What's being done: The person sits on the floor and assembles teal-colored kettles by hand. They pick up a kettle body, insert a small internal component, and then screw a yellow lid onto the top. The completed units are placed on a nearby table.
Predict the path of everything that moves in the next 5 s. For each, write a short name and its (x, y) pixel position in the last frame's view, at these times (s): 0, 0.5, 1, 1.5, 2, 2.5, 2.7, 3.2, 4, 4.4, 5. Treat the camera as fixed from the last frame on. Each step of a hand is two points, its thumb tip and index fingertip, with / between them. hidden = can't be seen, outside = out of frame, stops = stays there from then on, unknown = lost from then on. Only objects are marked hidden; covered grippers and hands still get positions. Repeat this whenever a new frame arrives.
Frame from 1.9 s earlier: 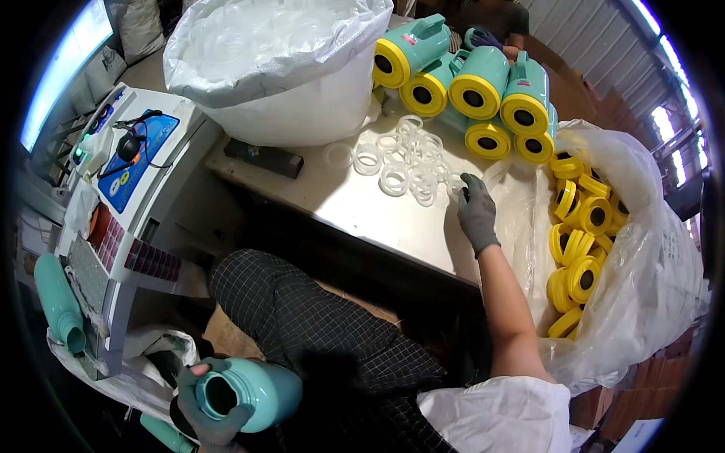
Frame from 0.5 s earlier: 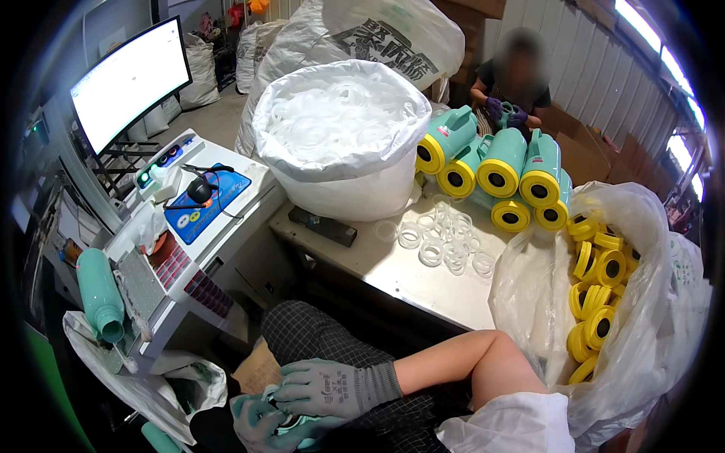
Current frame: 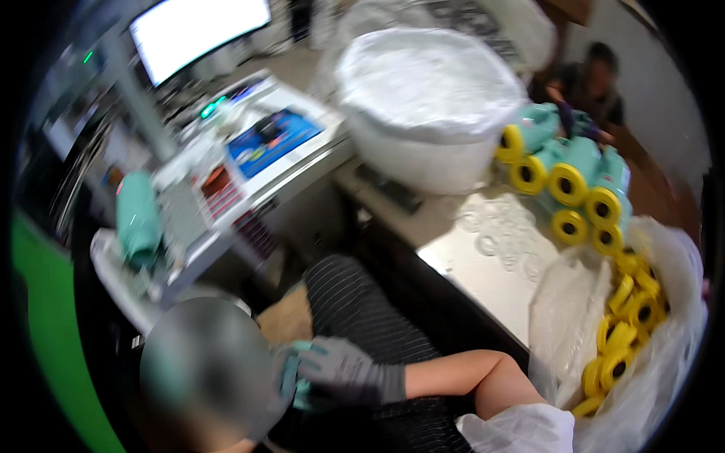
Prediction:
teal kettle body: (297, 385) (309, 386) (370, 373) (385, 268) (367, 276) (370, 278) (372, 277) (355, 279) (348, 281) (354, 280) (344, 232)
small red and white sticker: hidden hidden hidden hidden hidden (282, 264) (326, 269) (314, 276) (301, 274) (308, 271) (319, 204)
left hand: (295, 366)/(288, 350) (303, 364)/(297, 357) (365, 388)/(333, 346) (259, 249)/(241, 245) (238, 230)/(228, 222) (271, 272)/(270, 269) (310, 278)/(315, 274) (286, 289)/(276, 283) (450, 351)/(462, 322) (406, 376)/(410, 343) (159, 265)/(156, 238)
right hand: (307, 386)/(302, 372) (322, 399)/(321, 377) (412, 374)/(412, 334) (435, 318)/(461, 270) (416, 335)/(436, 282) (409, 340)/(437, 289) (408, 342)/(437, 289) (393, 346)/(417, 290) (385, 349)/(408, 293) (390, 346)/(414, 291) (398, 282)/(419, 233)

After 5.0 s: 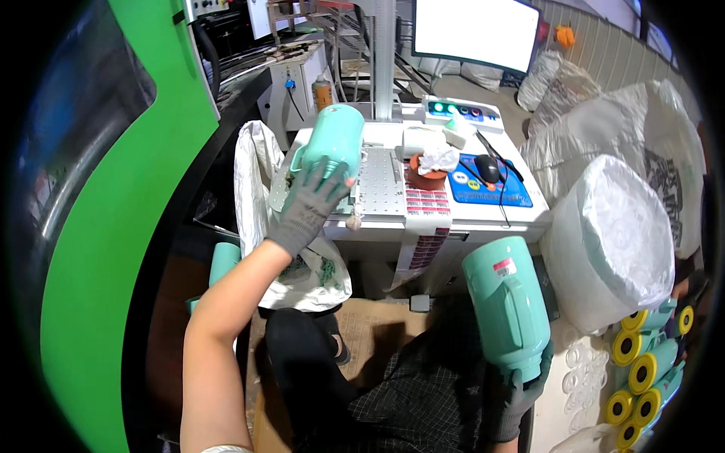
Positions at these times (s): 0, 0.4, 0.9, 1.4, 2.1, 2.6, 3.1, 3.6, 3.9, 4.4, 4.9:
teal kettle body: (506, 304) (455, 197) (336, 140) (340, 149) stops
teal kettle body: (333, 147) (292, 260) (346, 391) (377, 393) (390, 388) (386, 367) (414, 383) (427, 391) (426, 388) (467, 399) hidden
yellow round lid: hidden hidden hidden hidden hidden (524, 419) (514, 370) (491, 395) (494, 390) (513, 376) (644, 409)
small red and white sticker: (504, 267) (420, 158) hidden hidden hidden hidden hidden hidden hidden hidden hidden
left hand: (330, 201)/(352, 182) (326, 330)/(277, 283) (369, 399)/(348, 353) (355, 388)/(344, 348) (384, 351)/(389, 314) (349, 331)/(343, 300) (337, 342)/(354, 344) (352, 353)/(360, 359) (329, 346)/(345, 347) (392, 393)/(384, 351) (423, 390)/(436, 367)
right hand: (516, 368)/(548, 342) (465, 268)/(514, 228) (323, 195)/(329, 152) (388, 310)/(409, 275) unknown

